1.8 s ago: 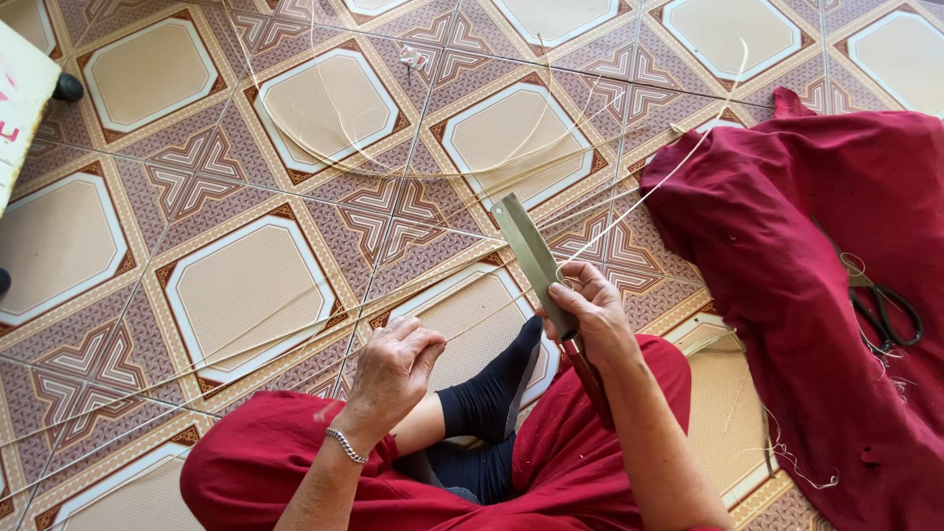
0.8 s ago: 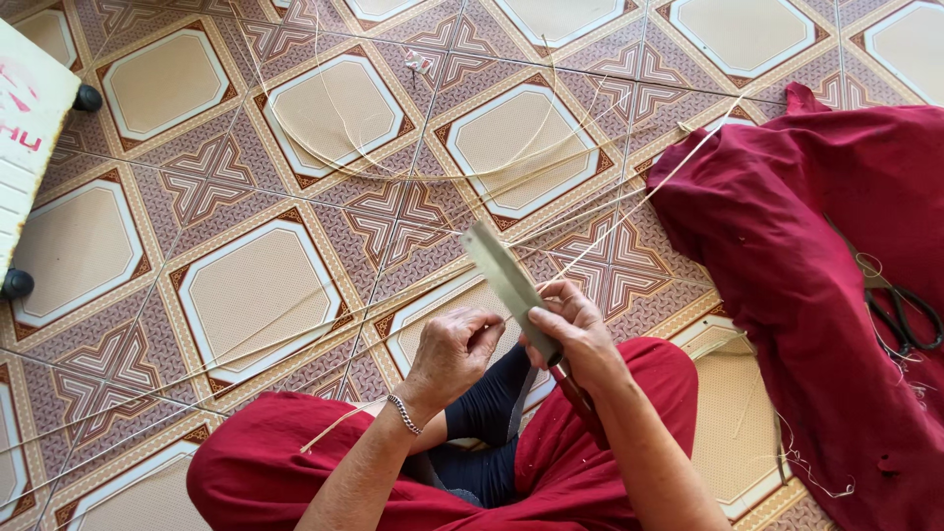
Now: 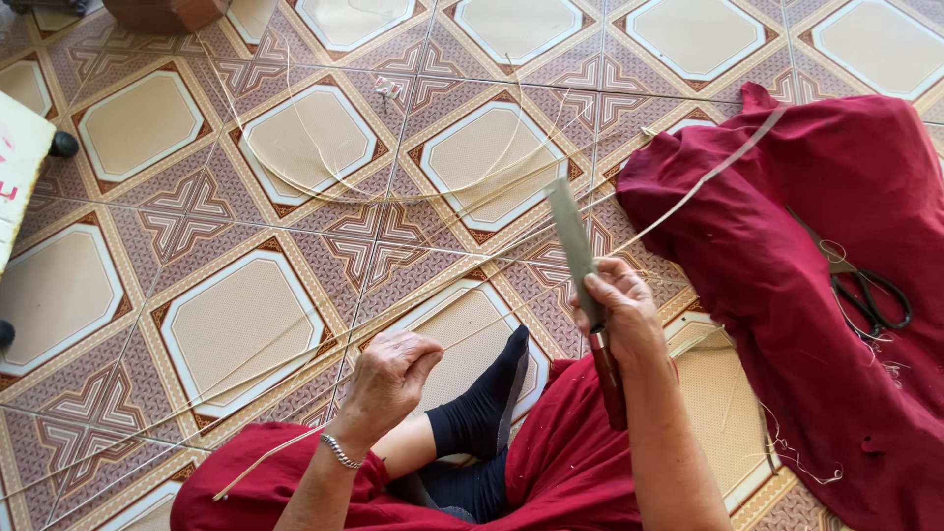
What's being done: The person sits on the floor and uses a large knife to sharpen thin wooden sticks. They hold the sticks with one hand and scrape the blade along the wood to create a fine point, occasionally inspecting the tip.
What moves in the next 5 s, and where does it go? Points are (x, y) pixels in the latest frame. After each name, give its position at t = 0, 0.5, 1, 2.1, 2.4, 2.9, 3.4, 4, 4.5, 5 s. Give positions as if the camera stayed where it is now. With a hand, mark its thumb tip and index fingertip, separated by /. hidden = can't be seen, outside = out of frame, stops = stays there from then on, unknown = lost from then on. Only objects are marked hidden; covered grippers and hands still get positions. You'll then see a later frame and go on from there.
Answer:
large knife with wooden handle: (587, 299) (584, 301) (603, 258) (659, 180) (693, 169) (582, 228) (532, 263) (526, 273) (514, 285) (528, 279)
long thin wooden strip: (538, 295) (527, 296) (459, 304) (380, 251) (379, 249) (462, 232) (452, 263) (468, 257) (467, 268) (467, 275)
left hand: (442, 358)/(439, 355) (492, 322)/(487, 316) (454, 312)/(446, 311) (369, 263)/(364, 260) (360, 252)/(358, 255) (406, 241)/(410, 234) (453, 273)/(454, 275) (475, 275)/(480, 273) (471, 280)/(474, 280) (467, 285)/(468, 284)
right hand: (591, 276)/(594, 268) (591, 278)/(594, 267) (608, 236)/(604, 224) (662, 154)/(660, 147) (705, 143)/(706, 137) (584, 206)/(579, 188) (526, 242)/(520, 221) (521, 256)/(516, 240) (515, 265)/(510, 246) (528, 256)/(523, 235)

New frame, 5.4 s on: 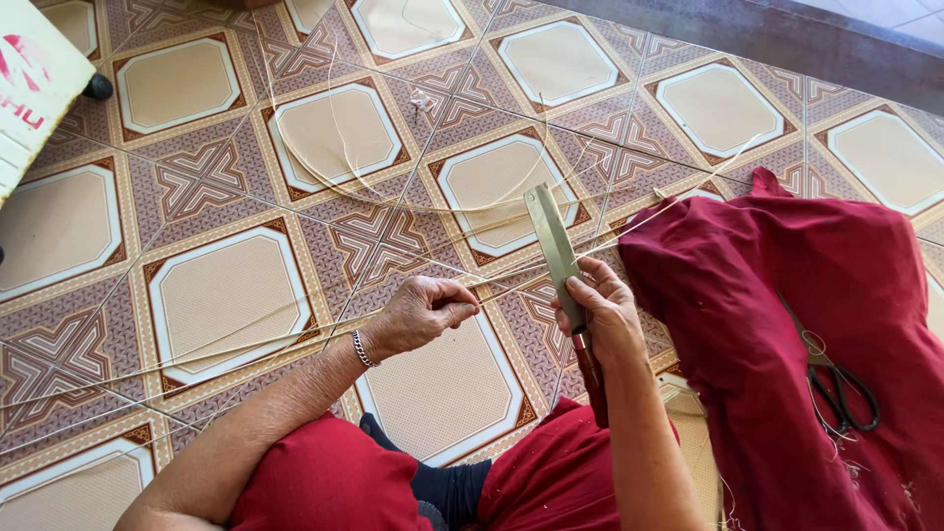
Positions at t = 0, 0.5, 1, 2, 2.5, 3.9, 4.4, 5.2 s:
large knife with wooden handle: (569, 299) (608, 293) (538, 308) (612, 297) (594, 305) (601, 310) (603, 301) (607, 299)
long thin wooden strip: (475, 304) (476, 307) (483, 298) (468, 314) (465, 310) (363, 171) (434, 222) (434, 222)
long thin wooden strip: hidden hidden hidden hidden hidden (370, 280) (370, 280) (390, 260)
left hand: (473, 313)/(475, 312) (469, 315)/(472, 316) (482, 313)/(486, 306) (463, 323)/(470, 314) (464, 319)/(467, 312) (357, 162)/(365, 164) (431, 294)/(426, 290) (436, 306)/(437, 306)
right hand: (574, 279)/(575, 262) (614, 266)/(611, 254) (545, 288)/(546, 271) (616, 270)/(615, 253) (597, 281)/(596, 265) (606, 287)/(604, 280) (608, 279)/(605, 272) (613, 274)/(612, 266)

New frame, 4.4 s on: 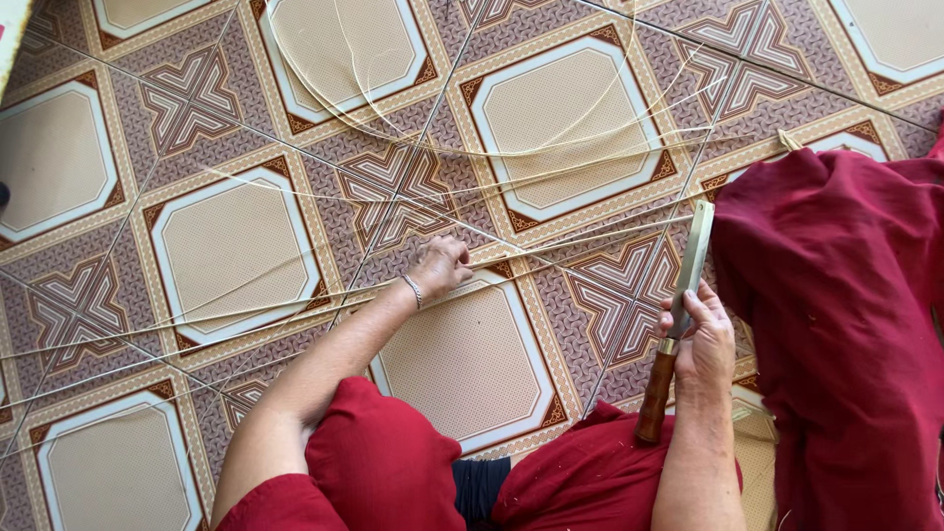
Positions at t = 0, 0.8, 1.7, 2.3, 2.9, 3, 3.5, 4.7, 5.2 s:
large knife with wooden handle: (679, 317) (683, 318) (693, 347) outside outside outside (805, 493) outside outside
long thin wooden strip: (376, 288) (409, 268) (368, 374) (359, 463) outside outside (285, 459) outside outside
left hand: (468, 274)/(462, 268) (472, 289)/(473, 289) (464, 285)/(462, 279) (471, 319)/(471, 309) (609, 484)/(600, 452) (608, 494)/(591, 450) outside/(604, 517) (579, 464)/(586, 449) (578, 478)/(585, 469)
right hand: (691, 292)/(689, 277) (699, 290)/(699, 274) (716, 329)/(695, 303) outside/(857, 472) outside/(704, 471) outside/(720, 457) outside/(838, 427) outside/(610, 460) outside/(605, 477)

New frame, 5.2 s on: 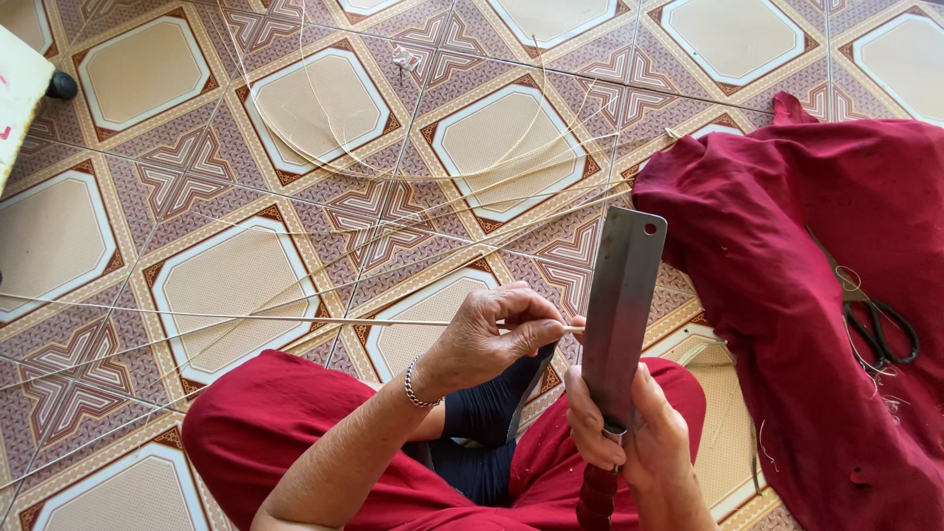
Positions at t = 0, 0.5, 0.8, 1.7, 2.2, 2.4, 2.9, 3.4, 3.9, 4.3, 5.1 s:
large knife with wooden handle: (611, 369) (611, 369) (606, 368) (618, 374) (615, 383) (615, 385) (617, 388) (604, 389) (614, 387) (604, 392) (604, 378)
left hand: (558, 331)/(562, 328) (560, 335)/(569, 327) (558, 338)/(564, 334) (542, 346)/(542, 341) (557, 346)/(557, 344) (560, 349)/(564, 342) (564, 354)/(559, 352) (569, 363)/(568, 361) (567, 355)/(560, 356) (564, 359)/(557, 363) (556, 354)/(551, 357)
right hand: (649, 360)/(577, 324) (647, 364)/(573, 327) (640, 364)/(569, 331) (654, 367)/(578, 327) (647, 371)/(577, 335) (651, 377)/(576, 341) (654, 377)/(574, 345) (640, 375)/(565, 358) (651, 373)/(574, 350) (641, 379)/(565, 357) (639, 365)/(559, 343)

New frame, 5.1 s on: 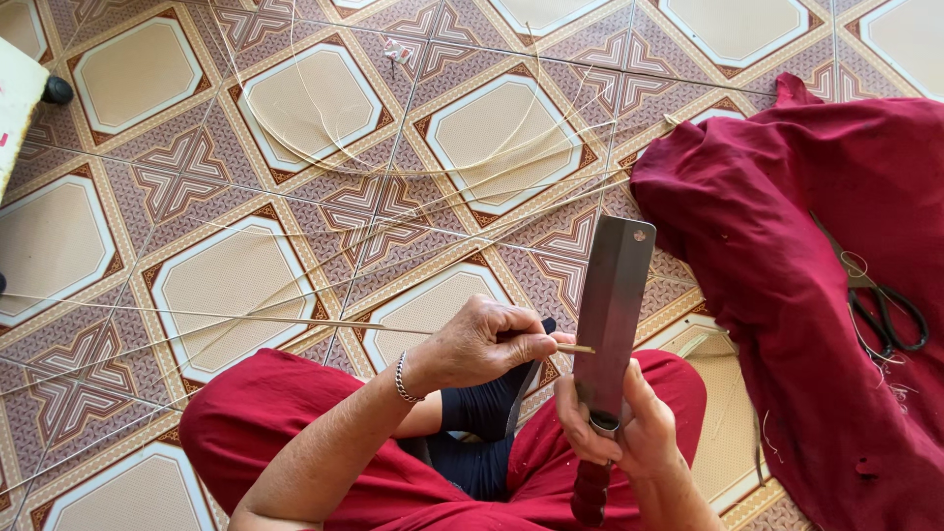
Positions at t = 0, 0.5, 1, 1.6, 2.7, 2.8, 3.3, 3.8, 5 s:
large knife with wooden handle: (603, 369) (600, 351) (634, 344) (649, 360) (631, 381) (629, 379) (622, 369) (632, 367) (607, 363)
long thin wooden strip: (298, 320) (304, 336) (324, 321) (329, 318) (318, 307) (317, 312) (314, 320) (336, 312) (402, 322)
left hand: (554, 346)/(550, 349) (565, 344)/(559, 344) (549, 333)/(549, 330) (550, 331)/(552, 325) (586, 348)/(591, 344) (586, 347)/(587, 343) (591, 354)/(587, 346) (557, 350)/(551, 347) (564, 346)/(562, 342)
right hand: (638, 355)/(558, 335) (637, 342)/(566, 375) (674, 335)/(593, 313) (691, 356)/(616, 316) (674, 369)/(587, 336) (671, 371)/(588, 335) (664, 370)/(587, 344) (679, 363)/(578, 338) (648, 358)/(571, 339)

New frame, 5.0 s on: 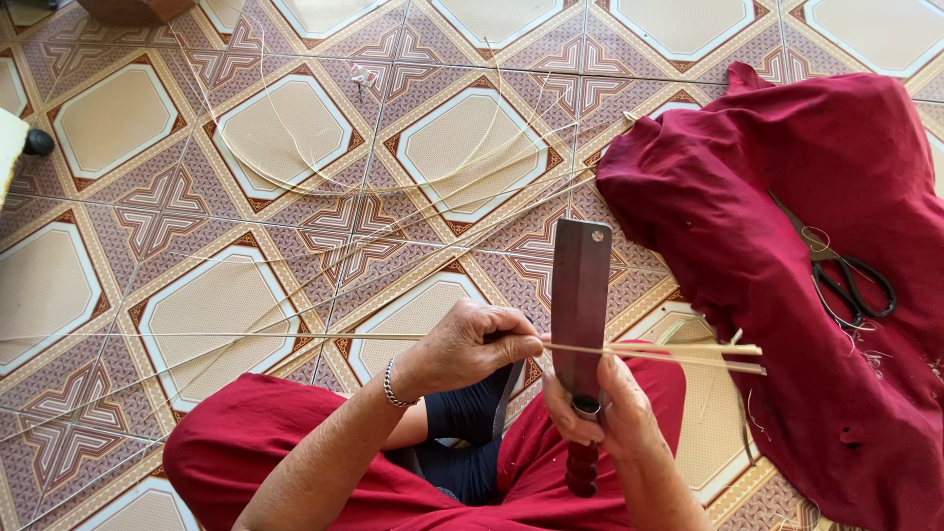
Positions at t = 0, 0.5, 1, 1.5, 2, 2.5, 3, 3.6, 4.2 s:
large knife with wooden handle: (580, 358) (743, 335) (696, 330) (705, 331) (610, 339) (602, 319) (631, 289) (718, 288) (557, 332)
long thin wooden strip: (376, 336) (361, 323) (355, 334) (363, 340) (394, 332) (392, 325) (427, 321) (490, 305) (538, 314)
left hand: (536, 345)/(535, 342) (516, 306)/(515, 301) (524, 317)/(526, 313) (525, 318)/(525, 317) (574, 321)/(557, 292) (646, 273)/(631, 269) (529, 223)/(536, 230) (321, 202)/(342, 204) (437, 160)/(460, 161)
right hand: (618, 349)/(545, 339) (806, 337)/(712, 273) (756, 315)/(665, 273) (756, 312)/(678, 270) (635, 320)/(577, 310) (617, 294)/(593, 325) (651, 255)/(607, 257) (752, 255)/(694, 249) (571, 297)/(531, 303)

